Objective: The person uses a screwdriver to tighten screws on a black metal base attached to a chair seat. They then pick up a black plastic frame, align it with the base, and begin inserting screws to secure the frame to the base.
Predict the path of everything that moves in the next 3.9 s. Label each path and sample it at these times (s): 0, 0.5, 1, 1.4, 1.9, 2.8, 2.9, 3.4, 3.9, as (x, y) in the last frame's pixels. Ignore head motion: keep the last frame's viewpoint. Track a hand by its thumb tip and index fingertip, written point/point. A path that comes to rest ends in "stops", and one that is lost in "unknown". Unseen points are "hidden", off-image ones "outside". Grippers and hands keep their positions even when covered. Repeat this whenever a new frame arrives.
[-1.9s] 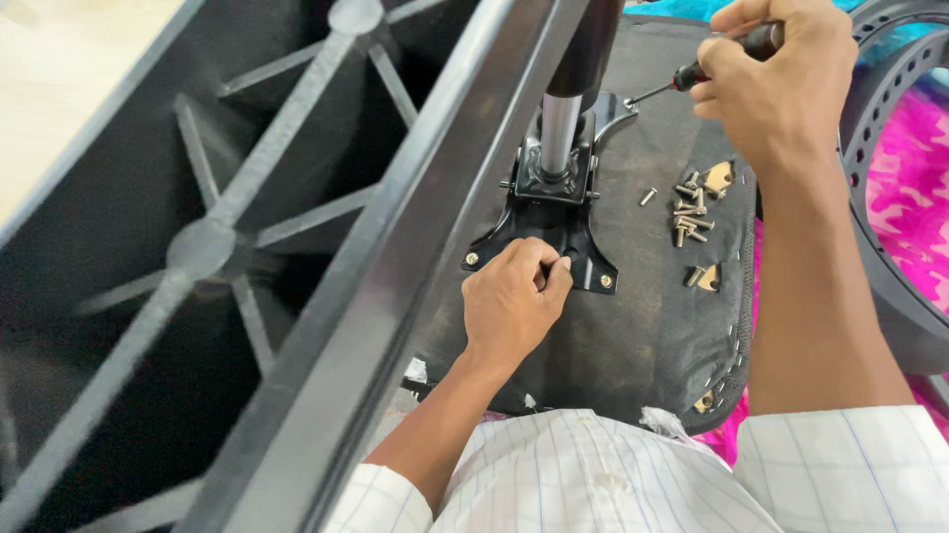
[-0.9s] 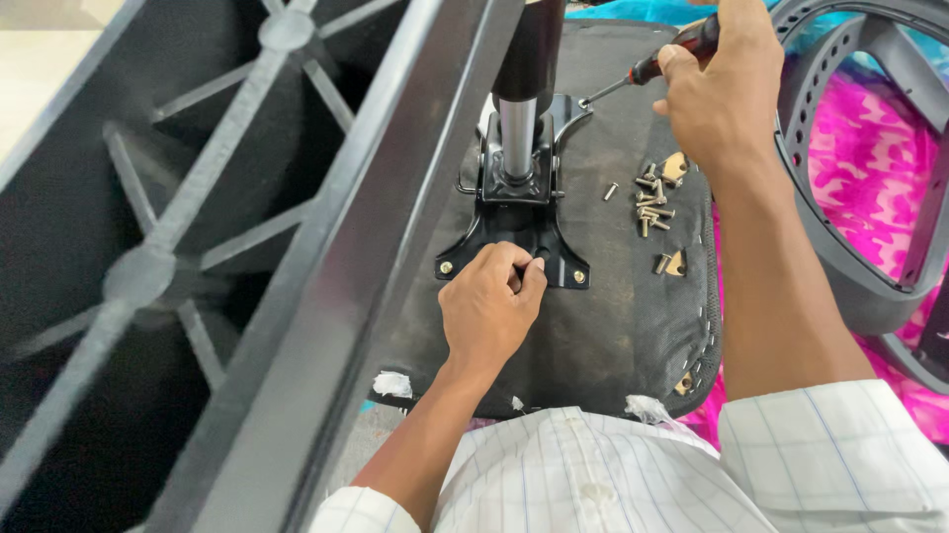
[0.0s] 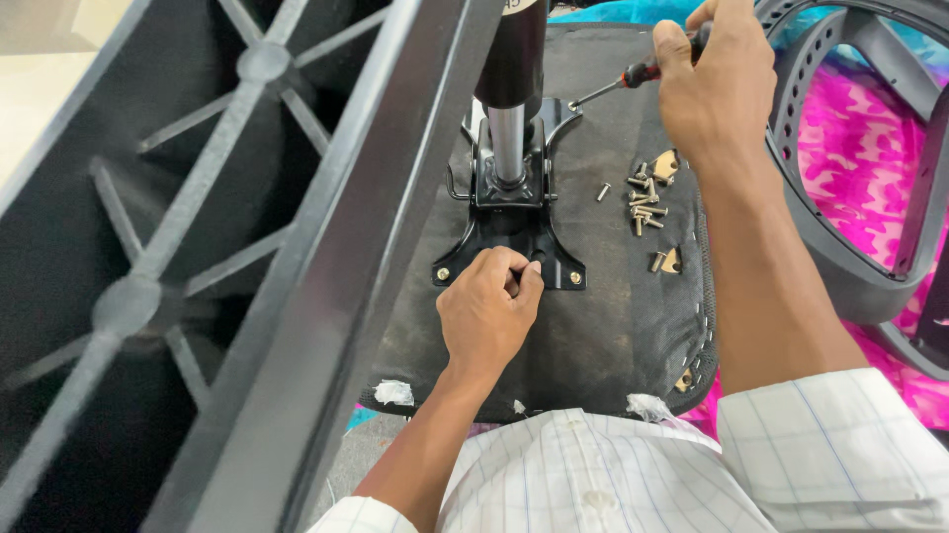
right hand: (664, 33)/(699, 28) (646, 31)/(675, 37) (646, 42)/(674, 44) (669, 37)/(681, 11) (635, 32)/(661, 32) (640, 60)/(662, 18) (645, 66)/(670, 14) (665, 60)/(702, 37) (647, 49)/(693, 73)

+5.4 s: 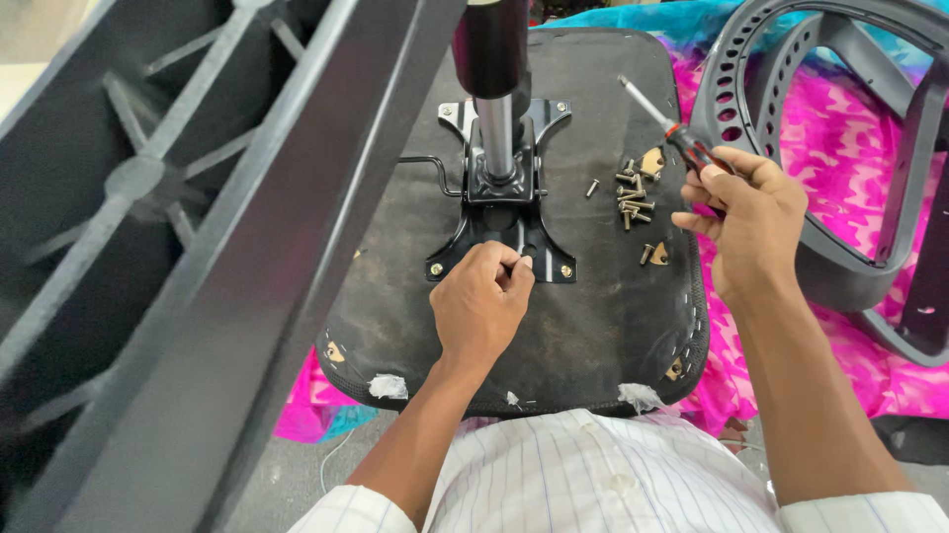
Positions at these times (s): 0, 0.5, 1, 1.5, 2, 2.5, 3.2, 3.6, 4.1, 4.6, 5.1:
screwdriver with black and red handle: (685, 142) (668, 183) (606, 189) stops
black plastic armrest frame: (819, 148) (819, 148) (819, 148) (818, 121) (832, 116) (830, 114) (823, 157) (861, 183) (837, 191) (726, 171) (707, 182)
left hand: (528, 260)/(512, 272) (581, 250)/(561, 258) (611, 213)/(575, 221) (607, 204)/(574, 211) (621, 230)/(591, 212) (610, 216)/(587, 211) (601, 211)/(586, 218) (672, 246)/(653, 247) (716, 257)/(708, 226) (653, 260)/(647, 193) (651, 271)/(650, 193)
right hand: (713, 166)/(712, 150) (667, 201)/(705, 205) (674, 204)/(684, 205) (726, 212)/(790, 172) (723, 197)/(788, 182) (721, 176)/(826, 165) (782, 192)/(783, 190) (932, 232)/(856, 239) outside/(878, 257) (807, 208)/(748, 191) (756, 208)/(706, 199)

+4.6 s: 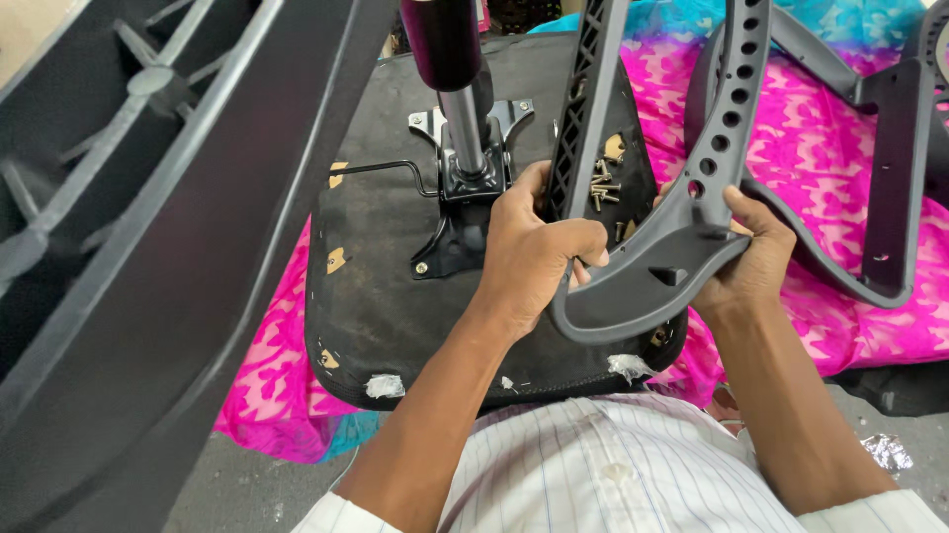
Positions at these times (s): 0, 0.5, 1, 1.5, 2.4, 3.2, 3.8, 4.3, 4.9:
black plastic armrest frame: (652, 155) (638, 166) (641, 187) (626, 233) (411, 432) (176, 470) (40, 393) outside outside
left hand: (597, 240)/(589, 183) (593, 247)/(588, 181) (583, 308)/(586, 206) (530, 396)/(543, 257) outside/(297, 479) outside/(121, 519) outside outside (18, 406)/(32, 361)
right hand: (738, 186)/(687, 178) (696, 192)/(652, 189) (669, 196)/(633, 208) (649, 215)/(602, 220) (429, 303)/(420, 316) (243, 345)/(251, 371) (232, 316)/(248, 309) (258, 317)/(266, 310) (240, 183)/(239, 206)

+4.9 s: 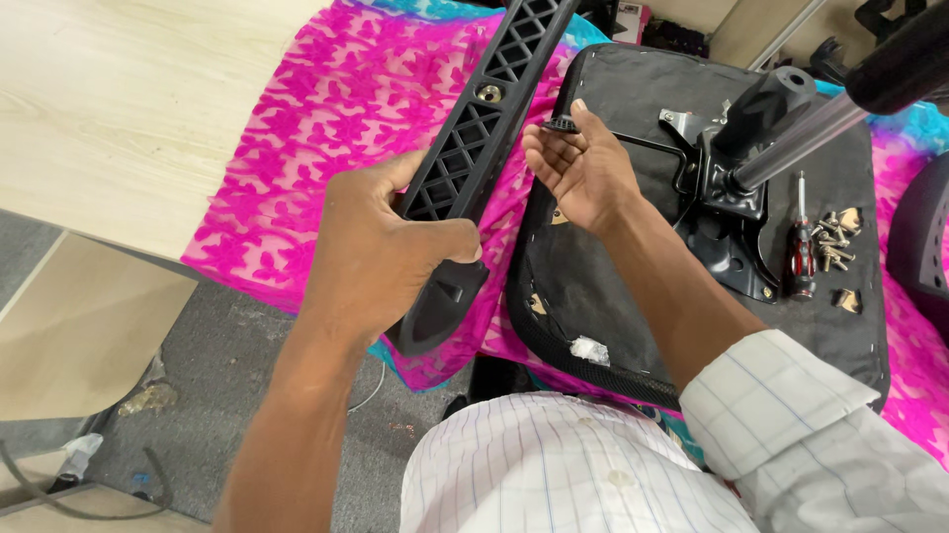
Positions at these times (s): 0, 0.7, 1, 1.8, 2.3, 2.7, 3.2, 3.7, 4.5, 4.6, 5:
black plastic armrest frame: (483, 118) (491, 104) (487, 103) (502, 117) (490, 120) (472, 148) (489, 123) (503, 126) (508, 120) (511, 120) (532, 114)
left hand: (465, 242)/(474, 200) (488, 215)/(491, 170) (493, 205)/(490, 173) (500, 157)/(506, 192) (488, 170)/(503, 205) (462, 208)/(478, 229) (473, 179)/(492, 211) (500, 184)/(508, 203) (503, 182)/(515, 198) (508, 179)/(519, 196) (554, 170)/(541, 185)
right hand: (577, 107)/(545, 127) (557, 110)/(551, 116) (558, 112)/(553, 116) (579, 95)/(578, 101) (580, 92)/(575, 95) (583, 95)/(577, 93) (595, 78)/(585, 83) (577, 90)/(577, 91) (553, 129)/(546, 134) (554, 128)/(546, 135) (591, 139)/(578, 154)

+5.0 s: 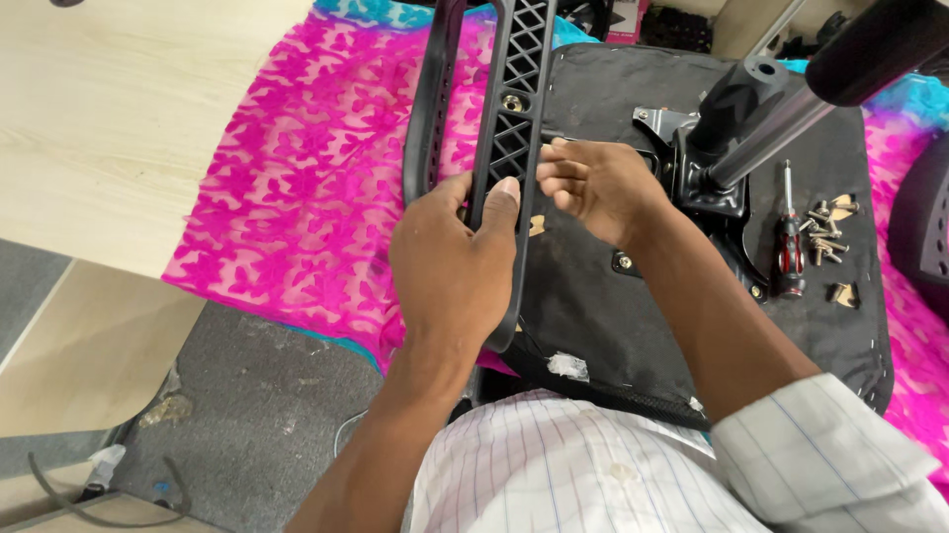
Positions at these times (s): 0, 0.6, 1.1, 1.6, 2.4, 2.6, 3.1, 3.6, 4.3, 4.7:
screwdriver with black and red handle: (789, 232) (793, 219) (792, 232) (728, 287) (735, 268) (732, 243) (729, 236) stops
black plastic armrest frame: (482, 126) (512, 126) (524, 139) (523, 136) (533, 137) (535, 139) (527, 143) (524, 144) (520, 143) (515, 141)
bunch of metal screws: (823, 234) (823, 234) (823, 234) (823, 234) (823, 234) (823, 234) (823, 234) (812, 212) (820, 234) (824, 262)
left hand: (507, 183)/(500, 197) (555, 196)/(507, 188) (561, 191)/(518, 182) (554, 194)/(537, 195) (564, 197)/(543, 207) (566, 200)/(544, 205) (563, 202)/(541, 216) (566, 205)/(544, 212) (560, 200)/(541, 204) (553, 196)/(539, 203)
right hand: (564, 140)/(551, 156) (775, 245)/(818, 242) (808, 254)/(816, 257) (735, 321)/(737, 323) (720, 285)/(745, 303) (720, 261)/(751, 274) (798, 250)/(857, 252) (780, 199)/(849, 167) (800, 214)/(820, 228) (792, 224)/(802, 246)

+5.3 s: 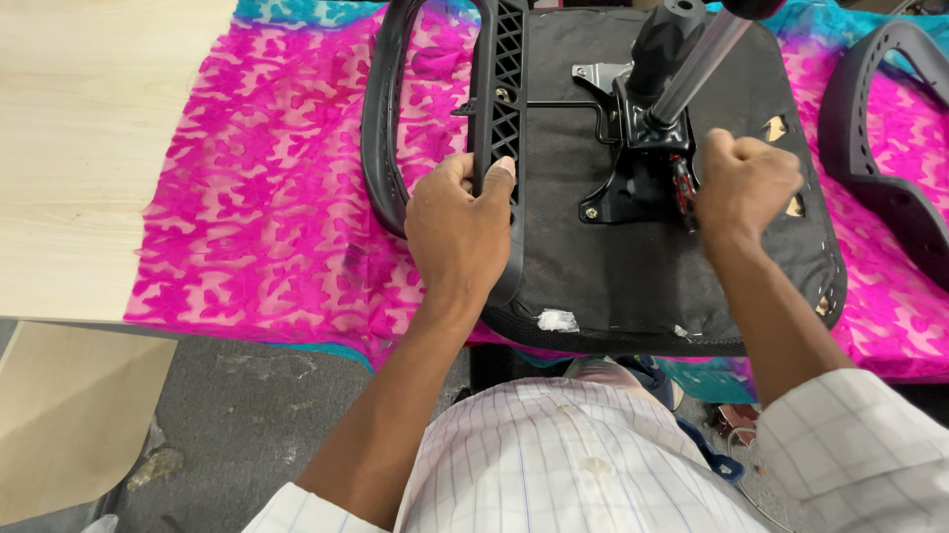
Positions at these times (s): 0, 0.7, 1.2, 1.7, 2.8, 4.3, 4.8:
black plastic armrest frame: (460, 116) (453, 117) (456, 115) (412, 97) (376, 79) (422, 93) (413, 125)
bunch of metal screws: (746, 170) (589, 163) (578, 164) stops
black chair seat with metal base: (652, 175) (652, 175) (652, 175) (652, 175) (635, 170) (634, 145) (629, 144)
left hand: (507, 162)/(499, 170) (503, 162)/(492, 175) (502, 159)/(494, 175) (422, 124)/(436, 151) (377, 115)/(398, 117) (438, 141)/(446, 193) (426, 191)/(445, 204)
right hand: (727, 136)/(724, 171) (552, 157)/(574, 164) (602, 191)/(600, 193) (495, 151)/(507, 125) (468, 100)/(489, 85) (500, 4)/(508, 3) (497, 6)/(510, 10)

